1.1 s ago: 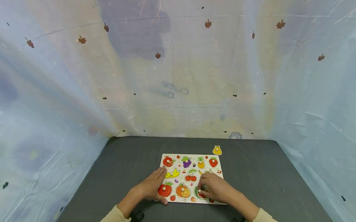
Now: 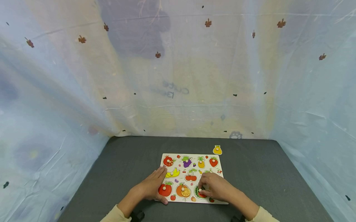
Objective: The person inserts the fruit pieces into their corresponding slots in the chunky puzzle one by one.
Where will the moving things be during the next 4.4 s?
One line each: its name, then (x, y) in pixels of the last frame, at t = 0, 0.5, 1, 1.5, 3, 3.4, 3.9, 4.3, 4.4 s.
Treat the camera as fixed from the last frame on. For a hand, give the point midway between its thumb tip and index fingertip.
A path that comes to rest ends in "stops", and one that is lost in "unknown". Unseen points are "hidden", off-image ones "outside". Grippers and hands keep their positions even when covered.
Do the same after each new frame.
right hand: (197, 193) (201, 181) (206, 167) (211, 156) (214, 151) stops

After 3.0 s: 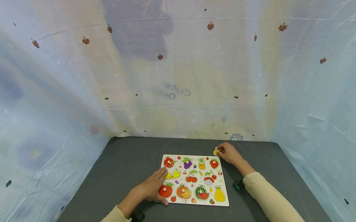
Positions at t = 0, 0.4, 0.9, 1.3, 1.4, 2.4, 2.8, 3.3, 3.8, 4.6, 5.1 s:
yellow pear puzzle piece: (217, 152) (217, 152) (217, 152) (217, 152) (217, 152) (215, 154) (215, 157) (214, 162) (214, 169) (215, 179) (216, 186)
right hand: (215, 153) (216, 153) (216, 153) (217, 153) (217, 152) (214, 155) (214, 159) (212, 164) (213, 171) (215, 180) (215, 187)

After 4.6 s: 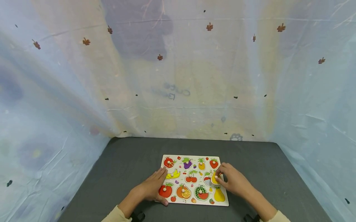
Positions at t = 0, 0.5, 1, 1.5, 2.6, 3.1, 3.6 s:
yellow pear puzzle piece: (215, 179) (216, 186) (218, 193) stops
right hand: (214, 180) (215, 187) (216, 194) (216, 196) (216, 195) (216, 194) (224, 170)

